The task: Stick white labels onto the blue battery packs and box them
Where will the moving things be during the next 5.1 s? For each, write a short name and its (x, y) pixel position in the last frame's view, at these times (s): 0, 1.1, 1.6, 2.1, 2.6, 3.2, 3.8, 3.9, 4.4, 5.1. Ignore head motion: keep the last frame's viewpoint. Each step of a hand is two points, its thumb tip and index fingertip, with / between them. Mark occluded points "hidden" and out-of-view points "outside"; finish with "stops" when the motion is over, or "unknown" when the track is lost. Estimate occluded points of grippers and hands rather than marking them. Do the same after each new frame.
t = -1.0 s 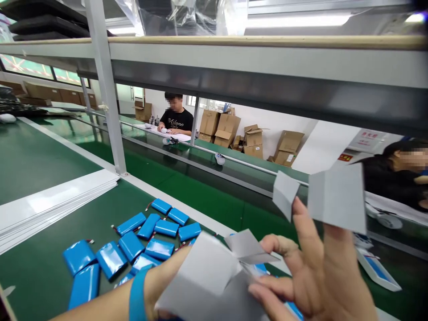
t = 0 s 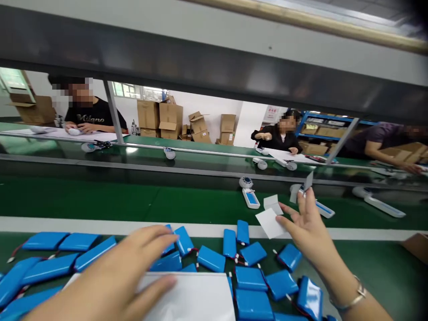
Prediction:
white label: (270, 223) (255, 234) (258, 238) stops
white label: (308, 181) (278, 191) (301, 188) (276, 221) (304, 262) (313, 290) (292, 290) (293, 292) (289, 281) (289, 281)
white label: (273, 204) (255, 215) (282, 210) (300, 222) (323, 236) (328, 264) (309, 256) (309, 256) (337, 277) (298, 252)
white label: hidden (272, 198) (303, 187) (286, 209) (356, 216) (349, 248) (319, 234) (318, 235) (351, 225) (296, 213)
right hand: (278, 212)/(313, 189) (259, 221)/(279, 197) (278, 222)/(297, 196) (268, 253)/(267, 226) (305, 254)/(355, 229) (321, 272)/(358, 256) (299, 271)/(326, 247) (300, 268)/(326, 244) (327, 261)/(360, 228) (298, 247)/(299, 216)

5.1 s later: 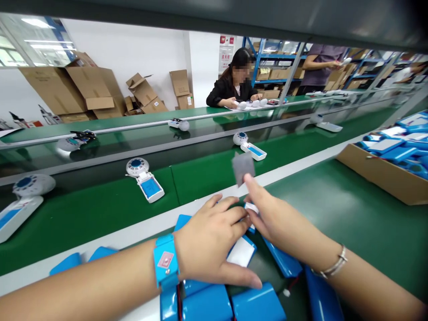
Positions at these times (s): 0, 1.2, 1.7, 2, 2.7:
white label: (243, 169) hidden (362, 205) (351, 224) outside
white label: hidden (298, 267) (346, 299) (356, 320) (339, 303)
left hand: (265, 290)/(258, 223) outside/(300, 280) outside/(326, 294) outside outside/(249, 303)
right hand: (250, 206)/(244, 173) (289, 238)/(306, 196) (346, 262)/(359, 209) (345, 284)/(365, 237) (290, 312)/outside

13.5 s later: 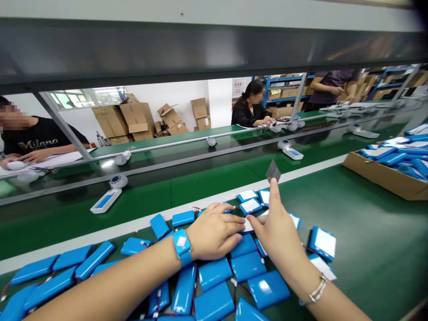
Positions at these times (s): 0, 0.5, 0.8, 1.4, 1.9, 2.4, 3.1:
white label: hidden (247, 219) (239, 237) (250, 247) (246, 271) hidden hidden
white label: hidden (264, 179) (256, 195) (284, 200) (276, 212) (270, 283) (305, 300)
left hand: (239, 236)/(248, 226) (228, 235)/(232, 223) (228, 258)/(235, 240) (234, 280)/(236, 249) (239, 313)/(247, 278) outside/(272, 299) outside/(265, 320)

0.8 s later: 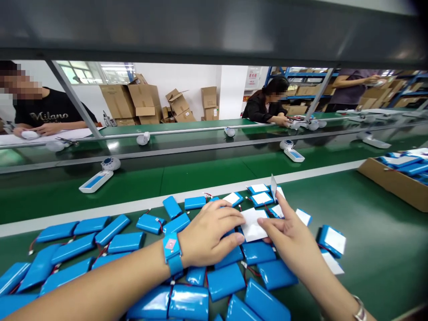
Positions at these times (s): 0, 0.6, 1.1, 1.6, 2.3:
white label: (253, 225) (265, 235) (260, 255) hidden hidden
white label: (274, 187) (307, 194) (297, 204) (282, 268) (315, 287)
left hand: (244, 242)/(251, 227) (249, 261)/(251, 235) (252, 290)/(260, 261) outside/(284, 282) outside/(277, 298)
right hand: (259, 216)/(278, 195) (276, 227)/(309, 201) (286, 244)/(292, 220) (288, 256)/(281, 264) (338, 305)/outside

